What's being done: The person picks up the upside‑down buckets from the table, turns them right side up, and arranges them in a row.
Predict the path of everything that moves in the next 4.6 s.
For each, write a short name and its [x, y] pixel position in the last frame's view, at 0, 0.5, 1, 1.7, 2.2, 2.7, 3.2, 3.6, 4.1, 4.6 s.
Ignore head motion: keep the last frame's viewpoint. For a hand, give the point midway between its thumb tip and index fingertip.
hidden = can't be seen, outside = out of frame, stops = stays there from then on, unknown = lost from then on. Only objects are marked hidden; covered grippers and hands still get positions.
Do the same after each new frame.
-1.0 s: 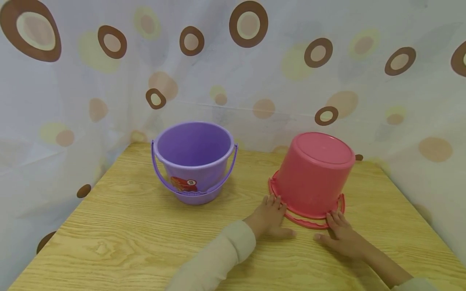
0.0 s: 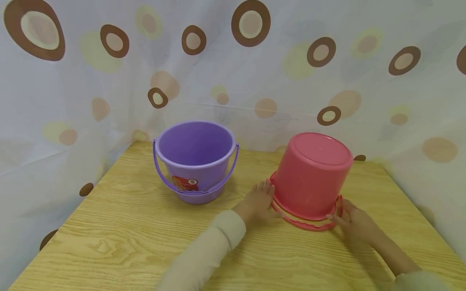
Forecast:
pinkish-red plastic bucket: [310, 178] [310, 178] [310, 178] [310, 178] [310, 178] [310, 178] [310, 178] [310, 179] [309, 176] [306, 169]
right hand: [332, 205] [331, 198] [325, 199] [327, 200] [324, 201] [328, 201] [323, 204] [325, 203] [330, 202] [333, 193]

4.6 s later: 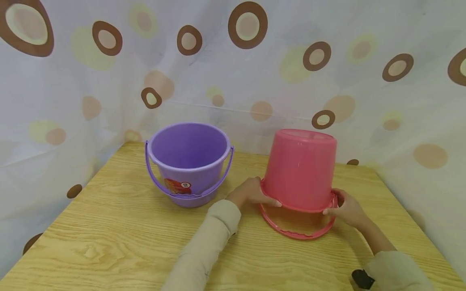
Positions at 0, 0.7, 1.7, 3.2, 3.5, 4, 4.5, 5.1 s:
pinkish-red plastic bucket: [301, 173] [300, 167] [302, 158] [312, 162] [314, 158] [313, 164] [310, 169] [306, 174]
left hand: [277, 194] [278, 188] [269, 179] [273, 149] [274, 144] [276, 142] [278, 145] [281, 151]
right hand: [327, 197] [329, 190] [335, 181] [358, 161] [361, 155] [362, 152] [355, 156] [346, 159]

